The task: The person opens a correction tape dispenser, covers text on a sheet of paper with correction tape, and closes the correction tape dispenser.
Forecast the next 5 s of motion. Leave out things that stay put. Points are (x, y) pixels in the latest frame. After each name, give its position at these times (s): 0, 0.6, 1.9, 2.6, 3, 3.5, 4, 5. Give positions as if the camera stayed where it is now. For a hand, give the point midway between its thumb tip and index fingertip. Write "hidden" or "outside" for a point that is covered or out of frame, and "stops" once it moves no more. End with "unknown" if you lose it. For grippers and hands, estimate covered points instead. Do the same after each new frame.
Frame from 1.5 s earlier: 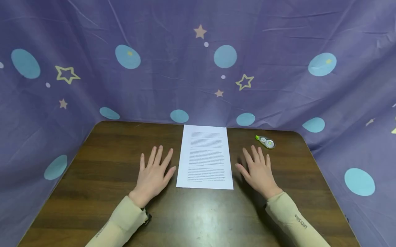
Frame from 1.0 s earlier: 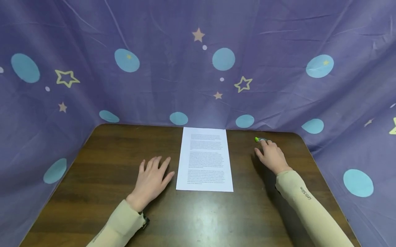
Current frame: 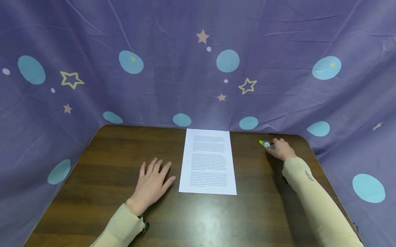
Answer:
green and clear correction tape dispenser: (268, 145) (263, 152) (227, 165) (217, 169) (215, 170) (217, 169) (216, 168) (213, 151)
left hand: (168, 170) (168, 171) (170, 172) (176, 181) (196, 174) (202, 172) (204, 175) (188, 164)
right hand: (265, 146) (261, 154) (226, 169) (215, 170) (214, 171) (215, 169) (213, 169) (210, 152)

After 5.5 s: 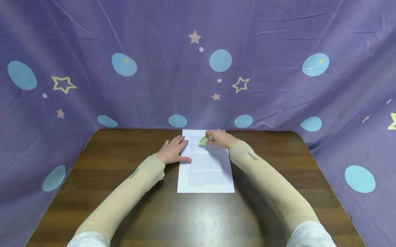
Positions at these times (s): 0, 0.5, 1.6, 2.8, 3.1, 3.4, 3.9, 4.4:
green and clear correction tape dispenser: (206, 140) (198, 134) (195, 133) (199, 133) (201, 133) (202, 133) (205, 133) (208, 133)
right hand: (201, 142) (192, 135) (190, 135) (195, 135) (197, 135) (199, 135) (201, 135) (204, 134)

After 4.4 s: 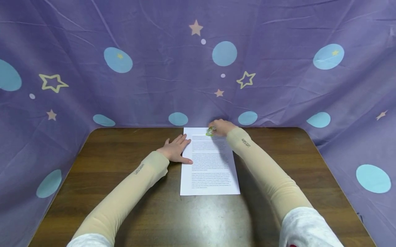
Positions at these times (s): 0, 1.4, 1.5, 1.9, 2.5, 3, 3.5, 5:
green and clear correction tape dispenser: (210, 131) (223, 131) (224, 131) (227, 131) (228, 132) (225, 130) (210, 133) (198, 133)
right hand: (206, 133) (219, 133) (220, 133) (223, 133) (224, 134) (222, 131) (204, 134) (193, 135)

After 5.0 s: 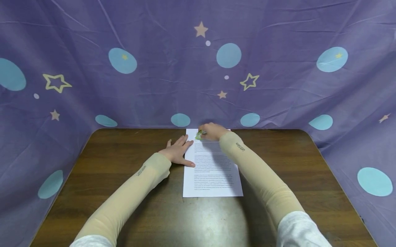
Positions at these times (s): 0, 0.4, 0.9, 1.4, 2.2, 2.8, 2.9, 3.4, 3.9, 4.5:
green and clear correction tape dispenser: (200, 134) (199, 135) (200, 135) (205, 135) (215, 135) (220, 135) (222, 135) (226, 136) (230, 136) (232, 136)
right hand: (195, 136) (194, 136) (196, 136) (201, 137) (210, 136) (217, 136) (218, 137) (222, 136) (226, 136) (227, 137)

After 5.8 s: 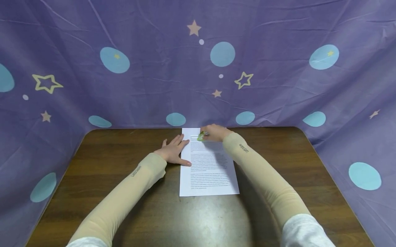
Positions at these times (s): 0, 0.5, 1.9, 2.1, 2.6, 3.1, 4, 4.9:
green and clear correction tape dispenser: (202, 136) (200, 136) (208, 136) (211, 136) (218, 136) (223, 136) (216, 137) (203, 138)
right hand: (197, 138) (194, 138) (205, 138) (208, 138) (216, 138) (219, 138) (213, 138) (199, 141)

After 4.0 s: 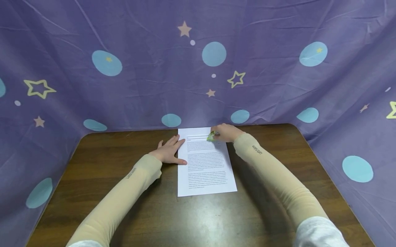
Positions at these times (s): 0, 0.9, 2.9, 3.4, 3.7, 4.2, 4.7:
green and clear correction tape dispenser: (212, 137) (199, 138) (210, 137) (214, 138) (217, 138) (221, 138) (224, 138)
right hand: (208, 138) (194, 141) (206, 140) (211, 139) (214, 140) (218, 140) (220, 139)

